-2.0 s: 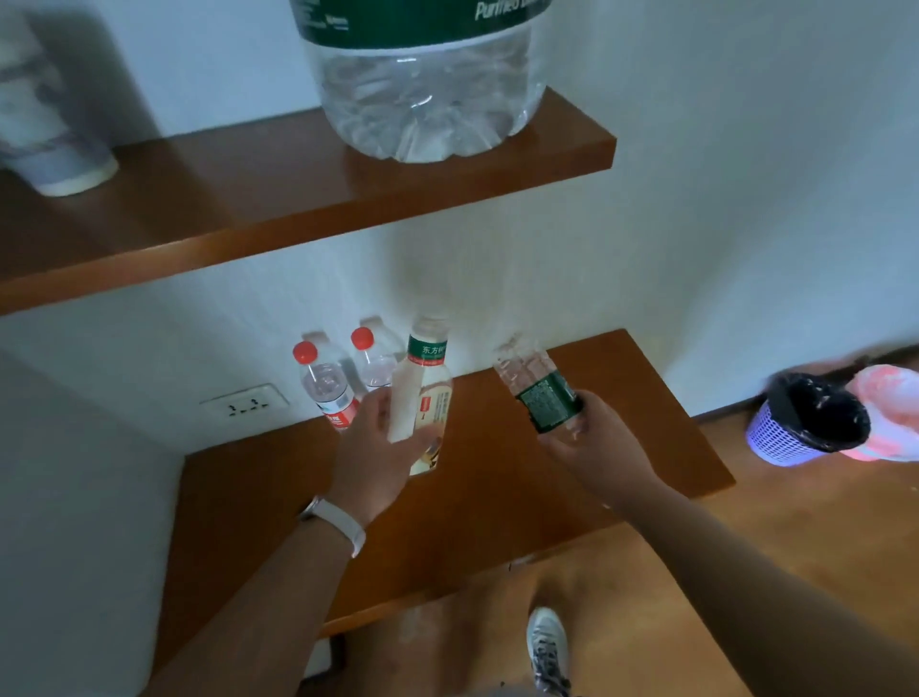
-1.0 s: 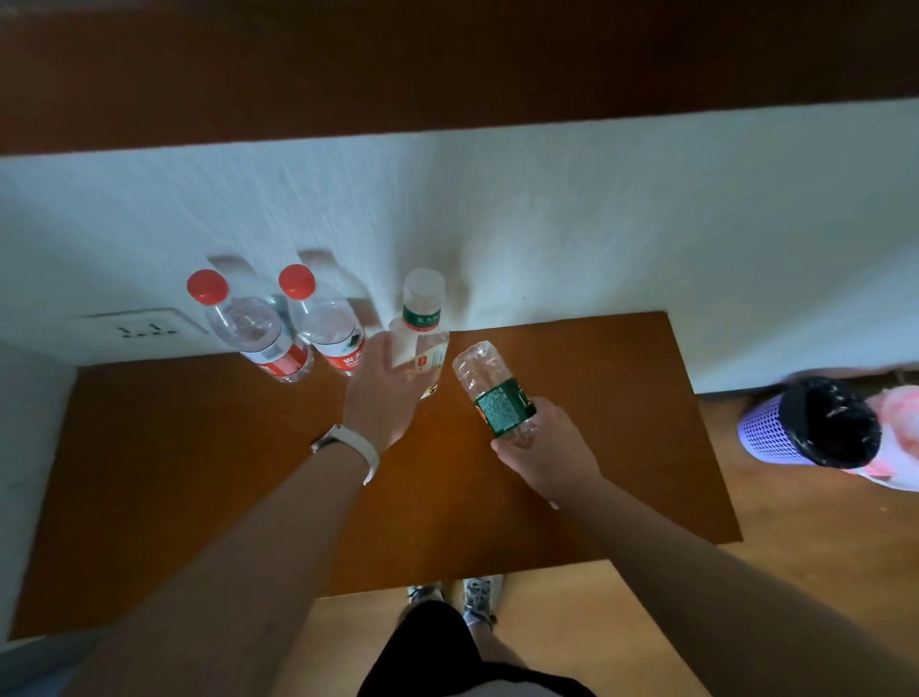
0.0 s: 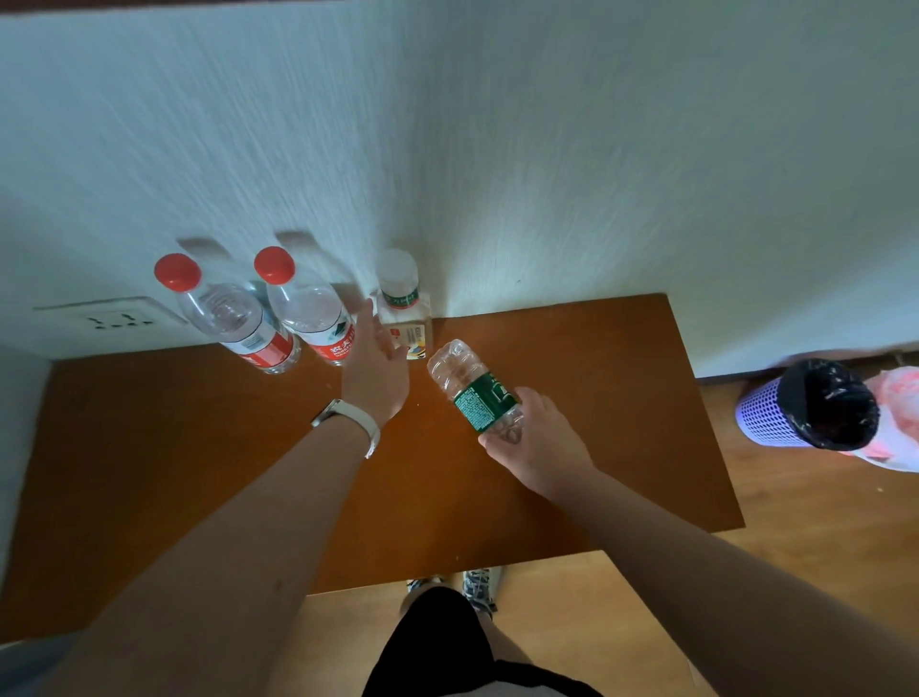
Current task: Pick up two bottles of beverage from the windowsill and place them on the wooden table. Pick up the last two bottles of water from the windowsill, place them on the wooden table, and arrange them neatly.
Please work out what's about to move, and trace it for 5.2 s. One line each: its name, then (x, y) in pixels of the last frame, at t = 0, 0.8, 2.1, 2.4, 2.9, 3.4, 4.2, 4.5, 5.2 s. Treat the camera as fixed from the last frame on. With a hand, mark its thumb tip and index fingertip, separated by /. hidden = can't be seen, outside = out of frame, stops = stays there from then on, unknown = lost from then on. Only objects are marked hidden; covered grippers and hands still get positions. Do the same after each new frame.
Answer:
tea bottle with cream label and green neck band: (405, 312) (403, 331) hidden hidden hidden hidden hidden hidden hidden
green-label water bottle with white cap: (481, 398) (483, 416) hidden hidden hidden hidden hidden hidden hidden
left hand: (401, 346)/(374, 299) (336, 439)/(307, 389) unknown
right hand: (481, 436)/(514, 388) (449, 418)/(457, 366) unknown

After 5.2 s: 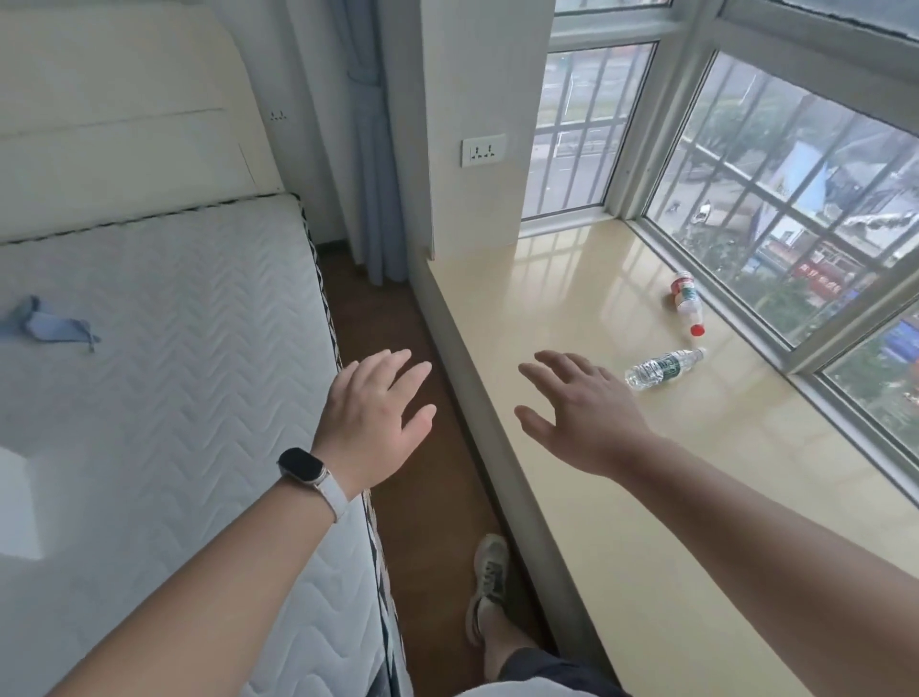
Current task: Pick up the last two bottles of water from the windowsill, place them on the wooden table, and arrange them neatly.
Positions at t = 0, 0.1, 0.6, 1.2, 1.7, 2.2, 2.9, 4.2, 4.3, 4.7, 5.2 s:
red-label water bottle with red cap: (688, 305) (688, 305) (688, 305) (688, 305) (688, 305) (688, 305) (688, 305) (681, 307) (680, 305) (702, 275) (714, 225)
green-label water bottle with white cap: (663, 369) (663, 369) (663, 369) (663, 369) (663, 369) (663, 369) (663, 369) (667, 364) (669, 358) (698, 324) (734, 286)
left hand: (424, 408)/(418, 373) (433, 375)/(427, 345) (531, 245)/(527, 228) (592, 215)/(598, 205) (569, 190)/(580, 190) (609, 197)/(623, 201) (662, 280)/(677, 278) (671, 303)/(689, 299) (669, 301)/(687, 295) (687, 276)/(707, 269) (694, 238)/(715, 221)
right hand: (523, 410)/(526, 372) (526, 378)/(531, 347) (592, 263)/(597, 256) (641, 249)/(651, 253) (604, 218)/(627, 230) (632, 225)/(655, 247) (670, 321)/(690, 332) (658, 352)/(679, 371) (660, 346)/(683, 365) (680, 316)/(708, 325) (707, 276)/(745, 287)

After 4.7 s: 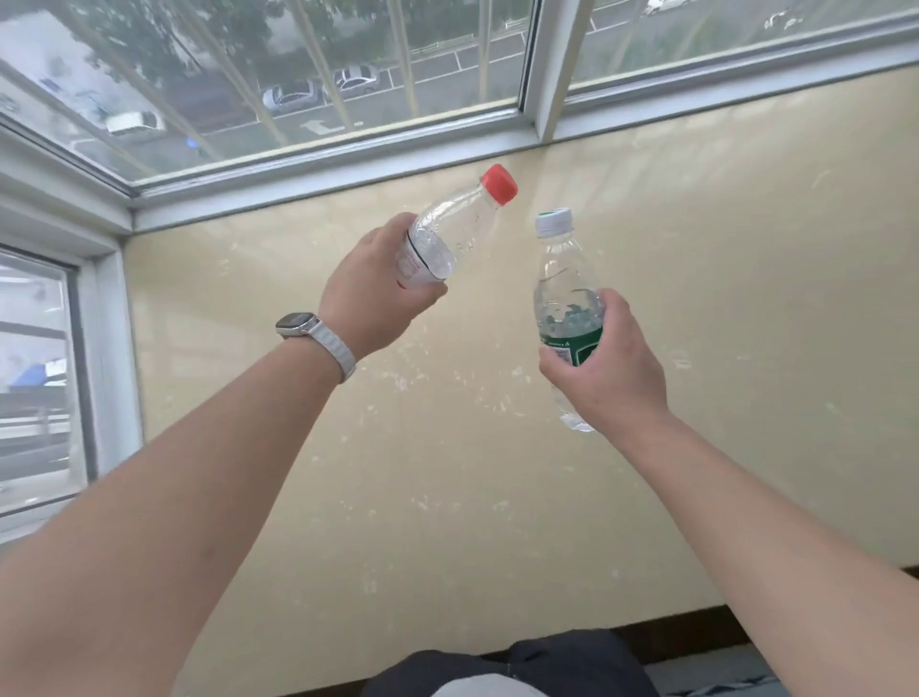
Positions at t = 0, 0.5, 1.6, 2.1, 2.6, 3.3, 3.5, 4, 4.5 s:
red-label water bottle with red cap: (434, 244) (523, 336) hidden hidden hidden hidden hidden hidden hidden
green-label water bottle with white cap: (570, 322) (783, 392) hidden hidden hidden hidden hidden hidden hidden
left hand: (440, 284)/(425, 229) (566, 419)/(506, 316) unknown
right hand: (547, 351)/(583, 310) (731, 453)/(815, 380) unknown

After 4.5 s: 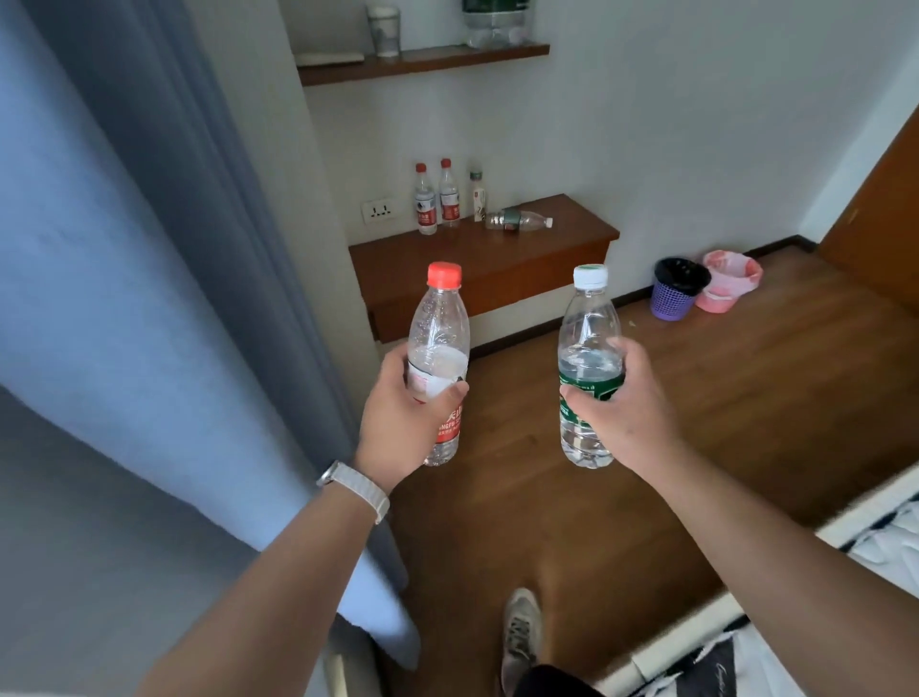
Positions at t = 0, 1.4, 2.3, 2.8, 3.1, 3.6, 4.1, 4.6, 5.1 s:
red-label water bottle with red cap: (438, 366) (555, 187) (516, 165) (522, 152) (524, 152) (513, 171) (505, 178) stops
green-label water bottle with white cap: (590, 369) (650, 189) (585, 154) (575, 147) (568, 142) (547, 160) (527, 168) stops
left hand: (463, 380)/(424, 344) (567, 198)/(554, 178) (527, 169)/(511, 159) (535, 157)/(518, 149) (536, 154)/(519, 150) (524, 172)/(510, 171) (514, 179)/(500, 179) (515, 183)/(497, 185) (521, 224)/(513, 213)
right hand: (563, 388)/(601, 341) (632, 204)/(655, 182) (573, 164)/(587, 150) (566, 158)/(573, 145) (559, 153)/(566, 142) (540, 168)/(544, 159) (522, 177)/(524, 168) (525, 182)/(528, 173) (547, 219)/(541, 217)

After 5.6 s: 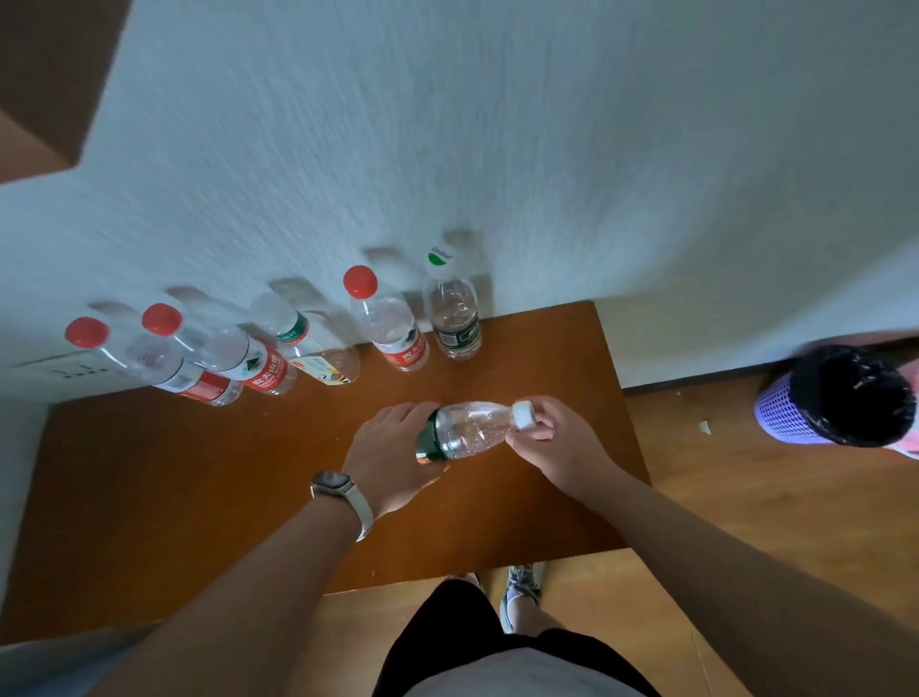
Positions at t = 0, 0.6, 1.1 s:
green-label water bottle with white cap: (451, 433) (551, 313) (533, 296)
left hand: (449, 461)/(438, 403) (572, 348)/(553, 312) (558, 323)/(538, 292)
right hand: (506, 438)/(512, 410) (562, 334)/(567, 308) (550, 311)/(556, 283)

